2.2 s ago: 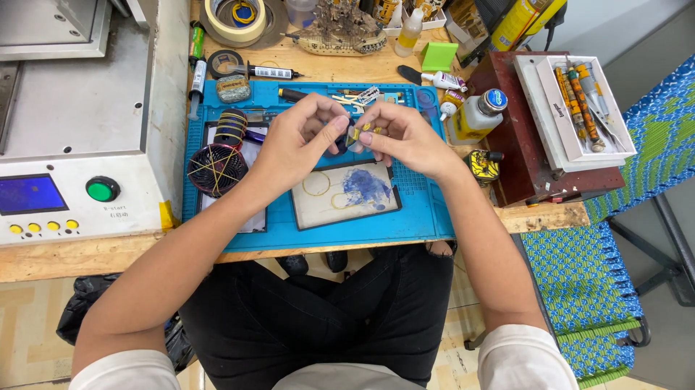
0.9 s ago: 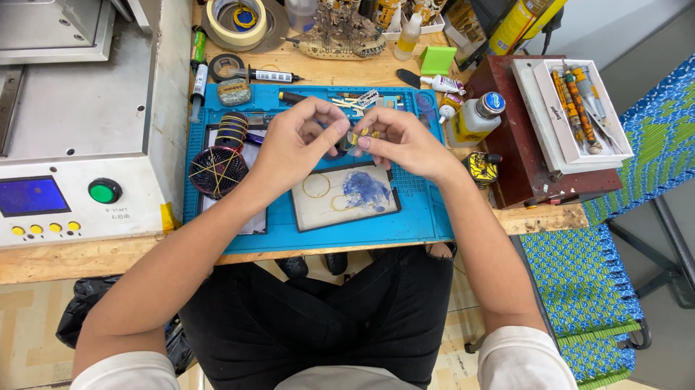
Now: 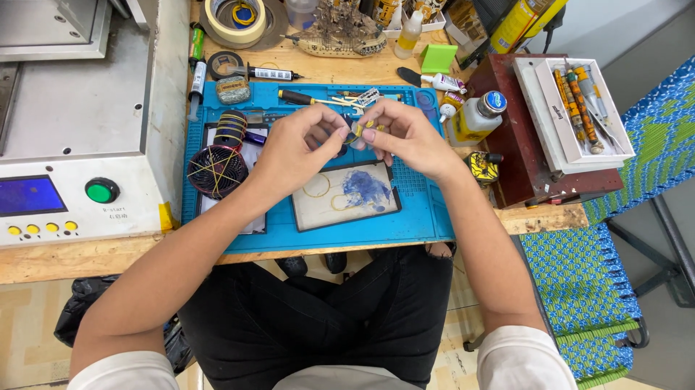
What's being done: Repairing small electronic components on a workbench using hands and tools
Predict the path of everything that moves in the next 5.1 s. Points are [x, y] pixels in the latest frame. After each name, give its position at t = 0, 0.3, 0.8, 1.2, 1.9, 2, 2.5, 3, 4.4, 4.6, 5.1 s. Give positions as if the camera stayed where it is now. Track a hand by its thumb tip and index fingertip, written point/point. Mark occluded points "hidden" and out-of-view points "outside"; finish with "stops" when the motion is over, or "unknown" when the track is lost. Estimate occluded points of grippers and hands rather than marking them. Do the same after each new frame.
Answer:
bundle of thin plastic pry picks with yellow labels: [365, 130] [370, 136] [370, 134] [368, 137] [368, 135] [368, 132] [368, 128] [366, 134] [372, 126] [370, 126] [367, 144]
left hand: [343, 135]/[345, 128] [347, 140]/[350, 133] [339, 132]/[344, 124] [347, 149]/[355, 120] [346, 139]/[352, 133] [347, 139]/[352, 134] [349, 141]/[353, 134] [346, 138]/[350, 127] [337, 126]/[346, 126] [349, 146]/[352, 134] [334, 120]/[338, 118]

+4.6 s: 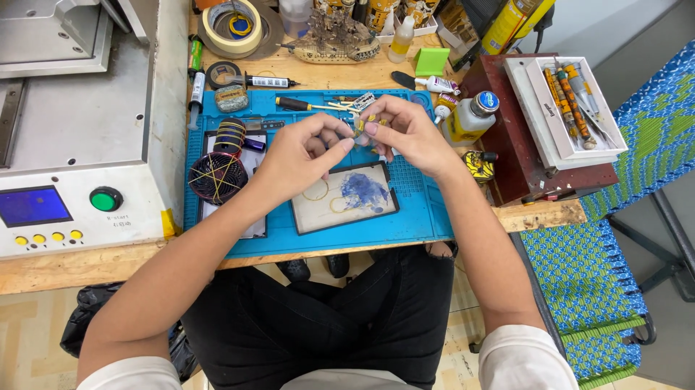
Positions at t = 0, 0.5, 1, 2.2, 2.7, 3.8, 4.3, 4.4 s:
bundle of thin plastic pry picks with yellow labels: [366, 127] [363, 145] [364, 133] [362, 142] [366, 136] [374, 111] [364, 119] [363, 120]
yellow rubber band: [356, 133] [343, 137] [352, 136] [342, 135] [346, 136] [335, 186] stops
left hand: [345, 147]/[348, 135] [329, 123]/[334, 120] [342, 140]/[344, 134] [327, 128]/[331, 125] [346, 144]/[343, 125] [342, 181]/[342, 181] [352, 154]/[334, 158] [347, 149]/[337, 146]
right hand: [367, 127]/[360, 122] [359, 148]/[353, 141] [361, 135]/[357, 129] [360, 144]/[354, 139] [364, 138]/[359, 132] [369, 111]/[370, 109] [362, 121]/[359, 115] [362, 122]/[356, 112]

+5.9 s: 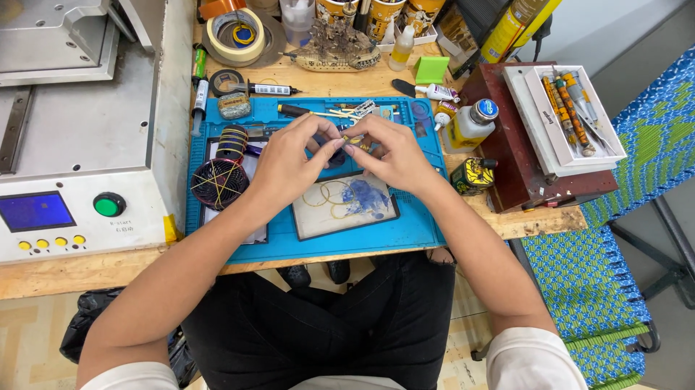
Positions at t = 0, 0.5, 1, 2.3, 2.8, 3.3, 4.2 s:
left hand: [336, 140]/[338, 135] [336, 139]/[337, 135] [335, 138]/[336, 137] [336, 137]/[338, 134] [338, 140]/[338, 135] [335, 137]/[334, 138] [329, 127]/[328, 132]

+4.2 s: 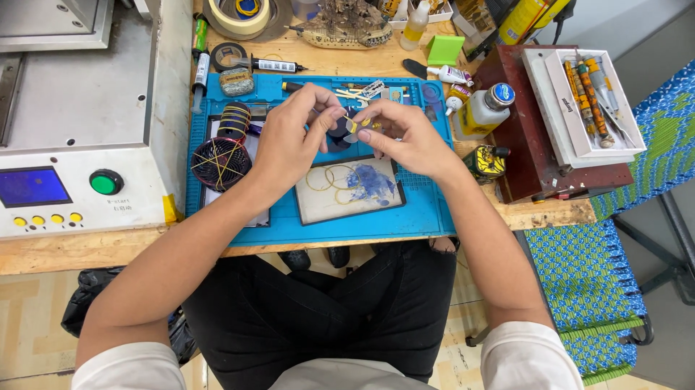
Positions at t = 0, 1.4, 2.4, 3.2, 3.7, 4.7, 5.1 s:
bundle of thin plastic pry picks with yellow labels: [358, 127] [364, 129] [372, 115] stops
yellow rubber band: [347, 119] [358, 127] [364, 116] [357, 120] [362, 123] [359, 132] [356, 123]
left hand: [338, 108]/[336, 113] [345, 127]/[353, 121] [340, 127]/[354, 121] [329, 118]/[342, 119] [348, 149]/[348, 142] [355, 142]/[351, 137] [345, 130]/[342, 126]
right hand: [359, 132]/[353, 124] [361, 134]/[356, 126] [370, 119]/[365, 108] [369, 124]/[363, 115] [372, 116]/[366, 106] [372, 119]/[366, 112] [373, 119]/[367, 113]

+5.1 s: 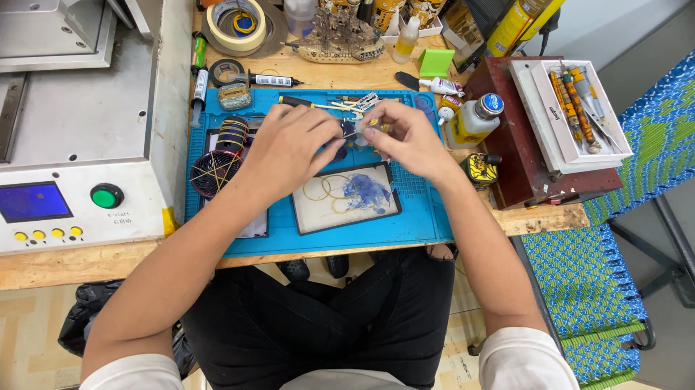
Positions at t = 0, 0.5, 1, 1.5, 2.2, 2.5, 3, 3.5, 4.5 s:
bundle of thin plastic pry picks with yellow labels: [369, 128] [367, 131] [376, 111] [373, 112] [362, 144] [360, 142] [355, 143] stops
yellow rubber band: [350, 135] [346, 132] [347, 158] [344, 192] [344, 206] stops
left hand: [340, 141]/[336, 138] [337, 132]/[334, 132] [344, 152]/[347, 153] [341, 179]/[344, 180] [349, 150]/[357, 138] [348, 148]/[355, 142] [339, 145]/[343, 139] [340, 145]/[340, 140] [342, 135]/[342, 132]
right hand: [366, 131]/[361, 125] [365, 134]/[360, 128] [374, 117]/[368, 109] [371, 120]/[363, 108] [354, 148]/[352, 150] [354, 148]/[348, 147] [350, 152]/[340, 139] [351, 152]/[340, 136] [353, 145]/[343, 135]

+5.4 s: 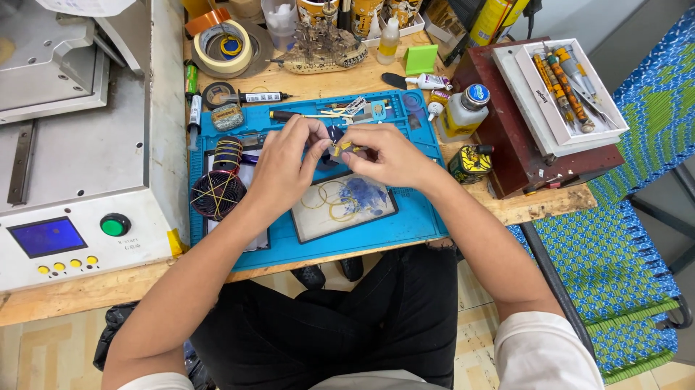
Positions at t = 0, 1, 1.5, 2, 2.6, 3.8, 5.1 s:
right hand: [342, 150]/[339, 154] [347, 144]/[339, 142] stops

